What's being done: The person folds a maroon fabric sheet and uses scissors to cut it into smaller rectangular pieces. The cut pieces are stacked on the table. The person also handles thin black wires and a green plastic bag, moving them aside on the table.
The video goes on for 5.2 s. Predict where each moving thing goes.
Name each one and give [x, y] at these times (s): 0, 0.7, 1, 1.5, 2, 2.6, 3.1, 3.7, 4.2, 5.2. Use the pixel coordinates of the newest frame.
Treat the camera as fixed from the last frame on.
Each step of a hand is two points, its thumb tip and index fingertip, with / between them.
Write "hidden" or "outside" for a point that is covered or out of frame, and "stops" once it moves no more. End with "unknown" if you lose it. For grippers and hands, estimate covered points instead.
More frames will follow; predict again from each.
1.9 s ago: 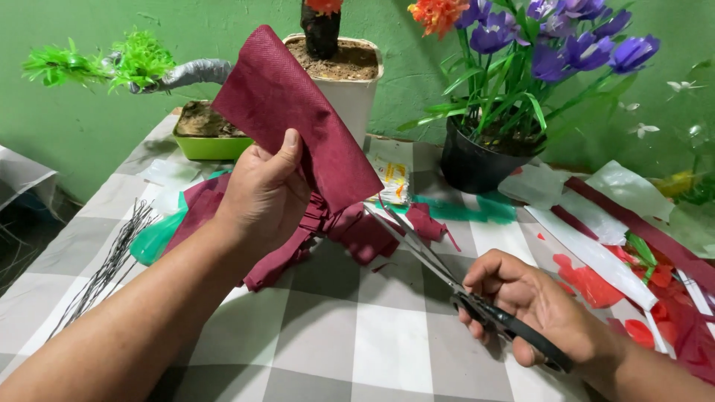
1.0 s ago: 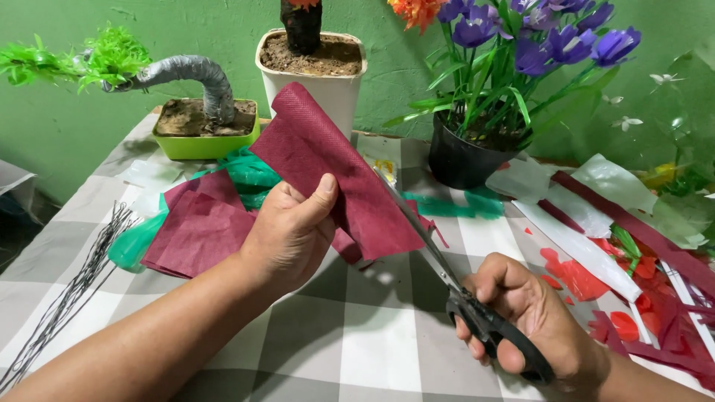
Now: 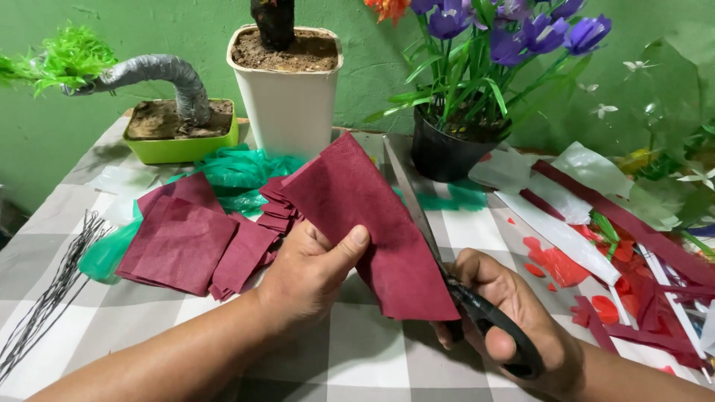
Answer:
large black-handled scissors: [449, 281] [453, 262] [455, 261] [479, 212] [456, 267] hidden hidden hidden hidden hidden
folded maroon fabric sheet: [374, 227] [380, 232] [378, 233] [333, 185] [351, 212] [414, 272] [426, 310] [418, 311] [410, 289] [419, 288]
left hand: [364, 231]/[373, 254] [373, 241]/[386, 240] [372, 241]/[386, 235] [324, 197]/[330, 207] [343, 213]/[317, 240] [404, 277]/[417, 278] [401, 283]/[417, 269] [365, 290]/[406, 287] [400, 281]/[385, 241] [416, 297]/[413, 285]
right hand: [508, 349]/[466, 298] [501, 324]/[489, 297] [503, 328]/[514, 294] [492, 253]/[497, 231] [477, 296]/[472, 292] [454, 308]/[430, 246] [451, 307]/[437, 276] [470, 292]/[440, 294] [443, 291]/[453, 260] [442, 281]/[423, 271]

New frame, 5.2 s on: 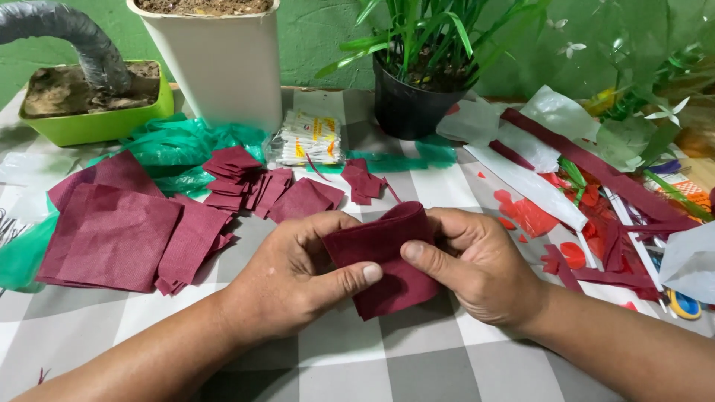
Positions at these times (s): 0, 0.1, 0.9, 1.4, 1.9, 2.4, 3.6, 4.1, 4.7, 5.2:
large black-handled scissors: hidden hidden [407, 254] [422, 250] [399, 249] [403, 253] [401, 249] [401, 249] [408, 252] [411, 244]
folded maroon fabric sheet: [382, 259] [383, 257] [231, 121] [192, 93] [212, 110] [223, 114] [306, 180] [320, 192] [329, 207] [335, 209]
left hand: [379, 271]/[376, 257] [380, 271]/[396, 255] [232, 142]/[211, 177] [199, 116]/[179, 159] [220, 131]/[221, 161] [227, 137]/[243, 150] [308, 194]/[300, 220] [323, 203]/[278, 239] [333, 216]/[288, 248] [339, 222]/[284, 254]
right hand: [406, 249]/[387, 239] [406, 248]/[389, 239] [448, 276]/[418, 244] [462, 276]/[432, 235] [472, 316]/[405, 248] [481, 317]/[408, 248] [478, 317]/[430, 258] [470, 313]/[443, 266] [465, 319]/[467, 275] [460, 314]/[477, 278]

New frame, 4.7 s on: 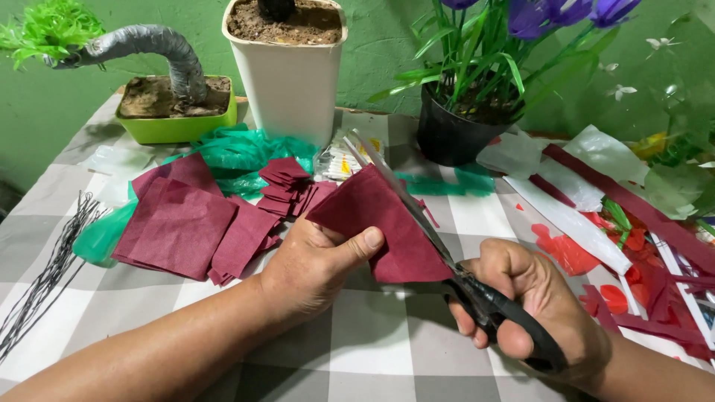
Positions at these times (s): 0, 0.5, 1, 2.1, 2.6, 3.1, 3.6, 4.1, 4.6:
large black-handled scissors: [456, 274] [461, 267] [507, 217] [483, 286] [486, 284] [486, 287] [487, 289] [503, 291] [512, 279]
folded maroon fabric sheet: [380, 223] [385, 226] [331, 157] [169, 217] [156, 194] [209, 238] [227, 234] [131, 257] [161, 254]
stack of wide maroon fabric pieces: [174, 220] [174, 220] [174, 220] [174, 220] [165, 218] [213, 249] [230, 241] [137, 260] [164, 250]
left hand: [384, 233]/[338, 258] [388, 239]/[334, 263] [323, 173]/[328, 166] [196, 240]/[137, 208] [132, 196]/[102, 142] [189, 228]/[179, 181] [252, 270]/[209, 212] [158, 277]/[118, 245] [193, 297]/[143, 207]
right hand: [515, 344]/[511, 304] [509, 339]/[524, 308] [510, 278]/[528, 222] [520, 320]/[498, 274] [517, 317]/[501, 280] [516, 320]/[501, 286] [518, 323]/[502, 292] [534, 323]/[513, 289] [550, 303]/[522, 273]

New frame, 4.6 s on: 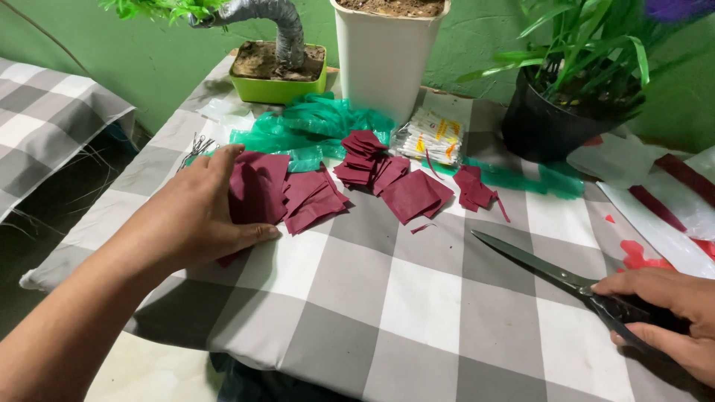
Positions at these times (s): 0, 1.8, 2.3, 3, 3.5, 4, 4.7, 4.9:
large black-handled scissors: [583, 290] [569, 279] [569, 279] [569, 279] [550, 270] [596, 238] [634, 251] [634, 251]
folded maroon fabric sheet: [251, 195] hidden hidden [227, 196] stops
stack of wide maroon fabric pieces: [257, 190] hidden hidden [239, 178] stops
stack of narrow maroon fabric pieces: [315, 199] hidden hidden [317, 160] [313, 169] [311, 176] [303, 184] [303, 184]
long maroon fabric strip: [688, 179] outside outside [661, 187] stops
right hand: [625, 326]/[596, 288] outside outside [642, 260]/[638, 225] [568, 290]/[536, 250] [613, 260]/[580, 230] [522, 300]/[520, 270] [520, 292]/[521, 275]

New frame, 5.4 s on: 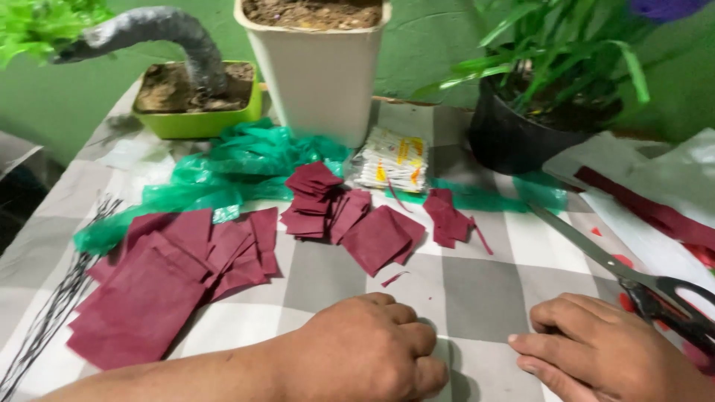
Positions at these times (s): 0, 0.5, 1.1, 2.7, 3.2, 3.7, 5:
large black-handled scissors: [628, 277] [628, 277] [628, 277] [628, 277] [628, 277] [641, 244] hidden
folded maroon fabric sheet: [140, 299] [140, 299] [140, 299] [140, 299] [140, 299] [140, 299] [128, 224]
stack of wide maroon fabric pieces: [156, 259] [156, 259] [156, 259] [156, 259] [156, 259] [156, 259] [172, 222]
left hand: [433, 385]/[416, 371] [425, 392]/[433, 369] [433, 370]/[401, 366] unknown
right hand: [525, 364]/[515, 344] [537, 358]/[520, 336] [526, 366]/[516, 344] outside outside [650, 290]/[647, 252] [139, 235]/[99, 218]

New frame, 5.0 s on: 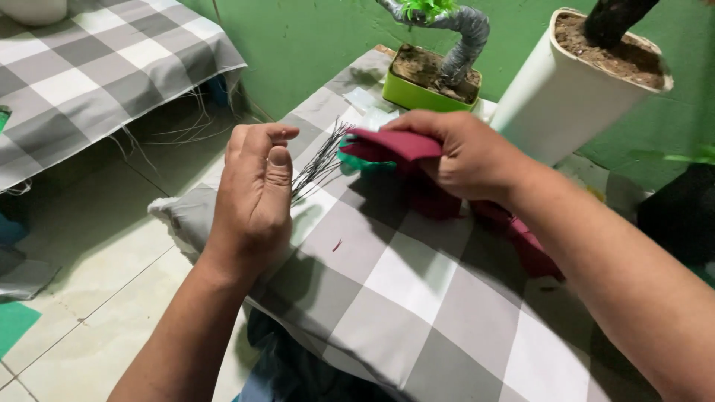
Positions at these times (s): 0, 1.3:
folded maroon fabric sheet: [402, 156] [407, 210]
stack of wide maroon fabric pieces: [416, 170] [433, 195]
left hand: [280, 149]/[297, 134] [372, 223]/[382, 190]
right hand: [402, 168]/[377, 143] outside

